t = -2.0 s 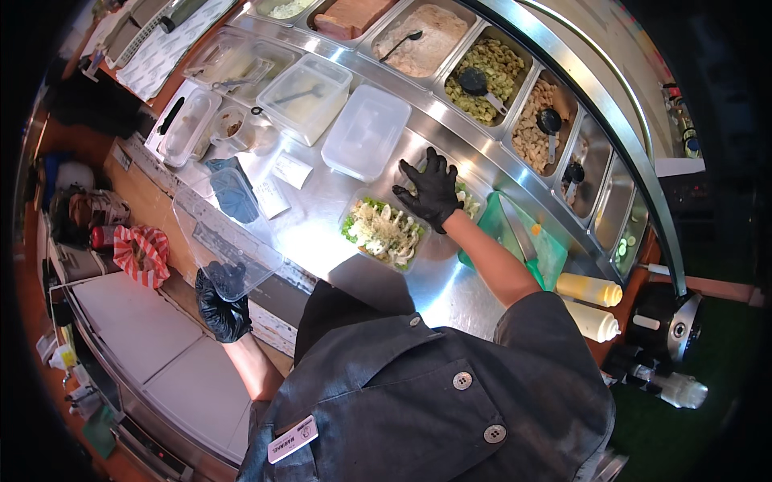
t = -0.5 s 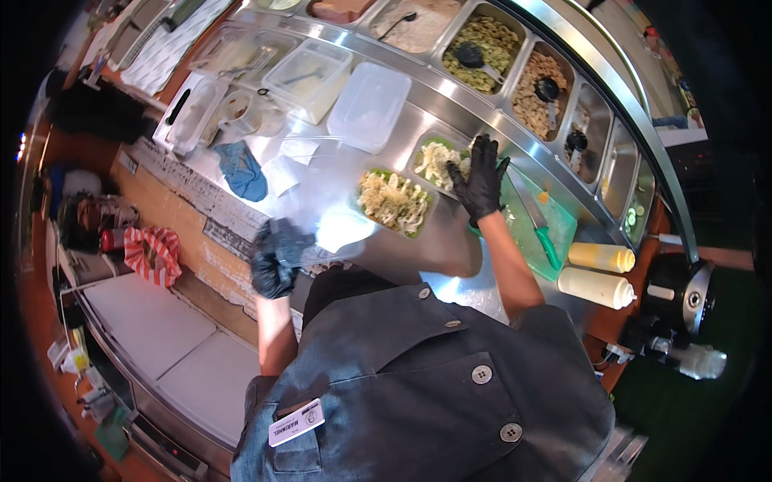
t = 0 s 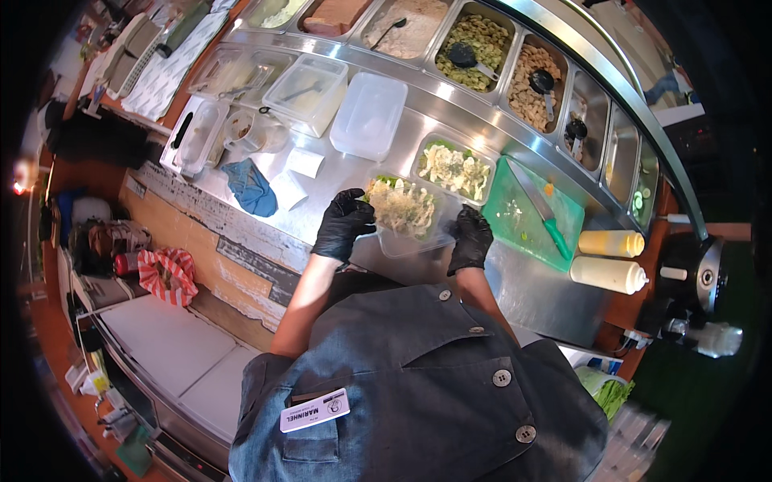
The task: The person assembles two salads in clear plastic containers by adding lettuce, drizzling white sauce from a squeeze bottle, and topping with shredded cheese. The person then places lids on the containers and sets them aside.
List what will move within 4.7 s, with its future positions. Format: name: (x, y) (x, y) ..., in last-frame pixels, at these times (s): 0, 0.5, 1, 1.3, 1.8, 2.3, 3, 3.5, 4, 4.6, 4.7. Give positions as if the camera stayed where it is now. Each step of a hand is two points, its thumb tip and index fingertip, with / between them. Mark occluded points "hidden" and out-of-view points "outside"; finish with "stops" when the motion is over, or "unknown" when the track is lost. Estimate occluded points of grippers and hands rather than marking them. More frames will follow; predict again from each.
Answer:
clear container of cheese-topped salad: (402, 206) (402, 206) (396, 216) (399, 216) (398, 219) stops
lidded clear container of salad with white sauce: (455, 170) (455, 170) (455, 170) (455, 170) (455, 170) (455, 170) (459, 167) (457, 168) (452, 170) (398, 215) (399, 217)
left hand: (364, 207)/(364, 196) (366, 183)/(365, 167) (370, 201)/(376, 169) (389, 218)/(387, 182) (396, 227)/(396, 187) (419, 206)/(420, 171) (455, 175)/(455, 139) (453, 188)/(465, 153) (435, 150)/(420, 128) (356, 189)/(348, 188) (364, 192)/(351, 194)
right hand: (459, 211)/(463, 203) (437, 225)/(446, 212) (423, 229)/(430, 198) (401, 224)/(426, 196) (403, 235)/(417, 197) (459, 194)/(472, 170) (481, 166)/(497, 153) (470, 172)/(492, 160) (486, 160)/(489, 164) (438, 200)/(445, 195) (436, 209)/(436, 206)

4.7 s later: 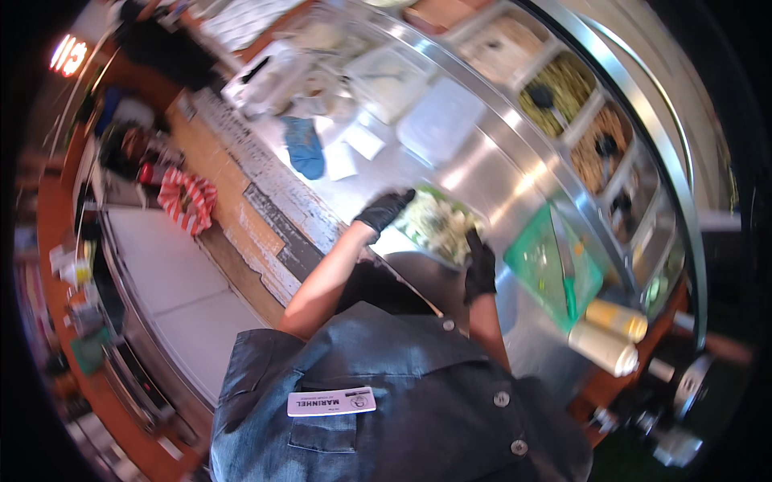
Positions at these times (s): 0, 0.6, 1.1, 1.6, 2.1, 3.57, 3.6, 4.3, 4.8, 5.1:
clear container of cheese-topped salad: (431, 231) (301, 176) (160, 70) (177, 12) hidden hidden hidden hidden hidden hidden
lidded clear container of salad with white sauce: (434, 224) (300, 165) (159, 66) (180, 6) hidden hidden hidden hidden hidden hidden
small white paper slip: (363, 141) (363, 141) (363, 141) (363, 141) (363, 141) (377, 166) (379, 167) (267, 1) stops
left hand: (410, 189)/(397, 187) (252, 161)/(275, 136) (140, 86)/(157, 71) (162, 18)/(176, 15) outside (381, 152)/(377, 137) (381, 155)/(378, 138) outside outside outside
right hand: (471, 230)/(472, 227) (338, 164)/(341, 150) (170, 38)/(169, 44) (181, 6)/outside (143, 8)/(157, 1) (339, 260)/(353, 257) (342, 255)/(356, 253) (370, 189)/(378, 186) (404, 253)/(410, 249) (397, 261)/(404, 257)

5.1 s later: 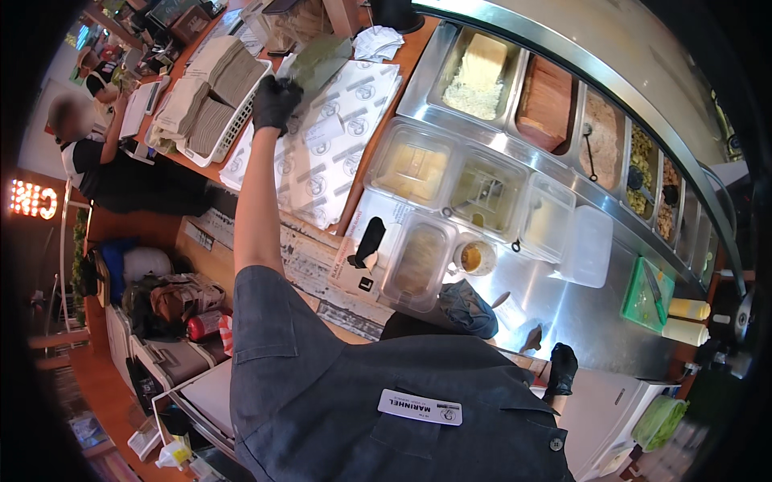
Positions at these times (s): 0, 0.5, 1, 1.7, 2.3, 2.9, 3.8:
small white paper slip: (323, 131) (323, 131) (323, 131) (356, 115) (386, 102) (382, 113) (389, 166)
olive green bottle with black cap: (314, 65) (331, 31) (323, 29) stops
sheet of printed wrapping paper: (321, 142) (321, 142) (321, 142) (307, 134) (313, 139) (282, 196) (215, 364)
left hand: (299, 84)/(279, 78) outside (283, 24)/(245, 26) (286, 178)/(264, 192) (265, 193)/(267, 198) (245, 267)/(242, 262) (184, 324)/(185, 321)
right hand: (554, 352)/(556, 346) (549, 347)/(552, 341) (567, 313)/(570, 302) (337, 136)/(332, 118) (391, 105)/(393, 97) (404, 116)/(404, 107) (412, 162)/(408, 147)

